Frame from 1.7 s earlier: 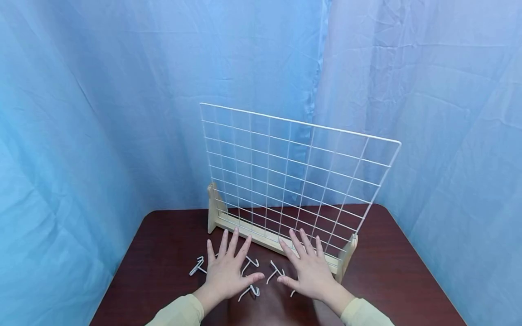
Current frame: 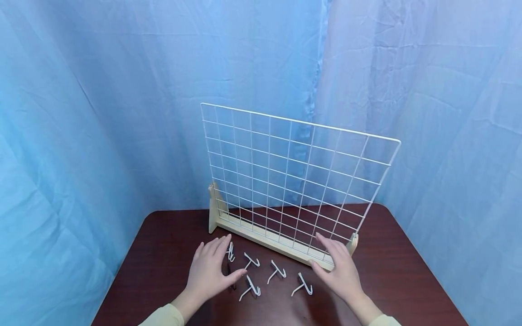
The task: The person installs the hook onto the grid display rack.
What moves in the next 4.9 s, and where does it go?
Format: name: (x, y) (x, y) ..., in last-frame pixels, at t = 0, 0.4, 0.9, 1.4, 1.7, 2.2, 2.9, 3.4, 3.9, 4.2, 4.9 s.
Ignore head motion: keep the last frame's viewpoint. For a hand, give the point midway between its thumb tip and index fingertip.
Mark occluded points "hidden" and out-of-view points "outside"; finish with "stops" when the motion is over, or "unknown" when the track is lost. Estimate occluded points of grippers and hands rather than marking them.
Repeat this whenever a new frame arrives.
left hand: (242, 250) (228, 244) (217, 248) (210, 254) (204, 256) (197, 260) (192, 264) (196, 266) (200, 267) stops
right hand: (317, 246) (339, 238) (364, 234) (368, 230) (366, 231) (362, 231) stops

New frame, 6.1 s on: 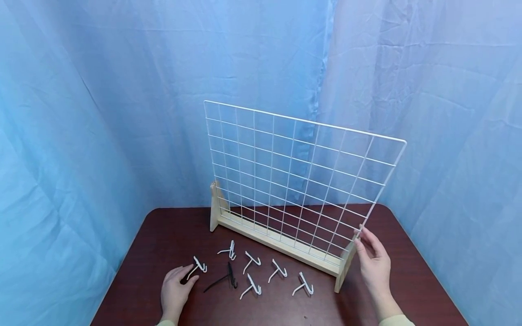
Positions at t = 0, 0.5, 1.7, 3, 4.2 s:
white metal hook: (197, 265) (198, 266) (198, 266) (203, 260) (222, 228)
left hand: (200, 269) (199, 268) (197, 268) (205, 257) (223, 226)

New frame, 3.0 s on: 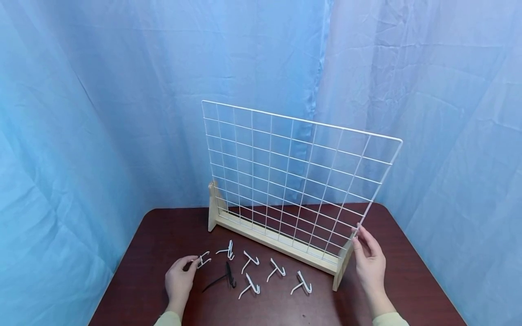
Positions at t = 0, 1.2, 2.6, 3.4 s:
white metal hook: (201, 260) (221, 228) (228, 176) (227, 159)
left hand: (203, 257) (221, 226) (229, 176) (228, 158)

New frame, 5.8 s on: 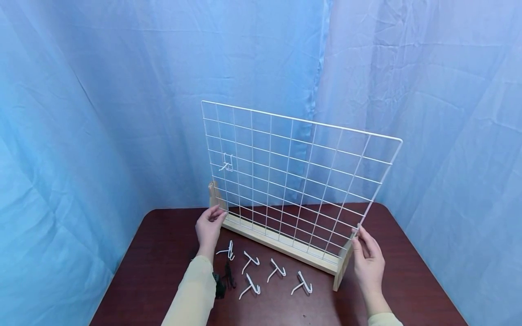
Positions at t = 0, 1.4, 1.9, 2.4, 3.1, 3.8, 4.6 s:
left hand: (227, 208) (225, 237) (225, 242) (226, 248) (228, 253) stops

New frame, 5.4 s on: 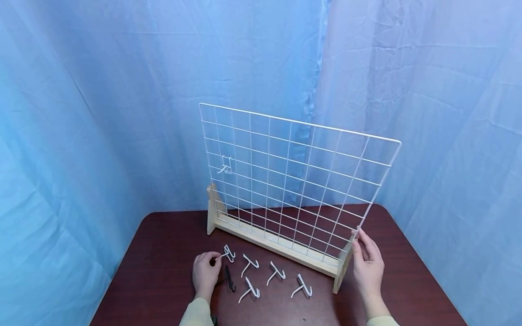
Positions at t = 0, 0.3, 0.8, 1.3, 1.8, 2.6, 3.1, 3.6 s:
white metal hook: (228, 254) (228, 253) (228, 249) (233, 237) (236, 224) (238, 205) (238, 190) (239, 172)
left hand: (225, 255) (227, 251) (227, 244) (231, 234) (233, 224) (235, 206) (235, 192) (238, 176)

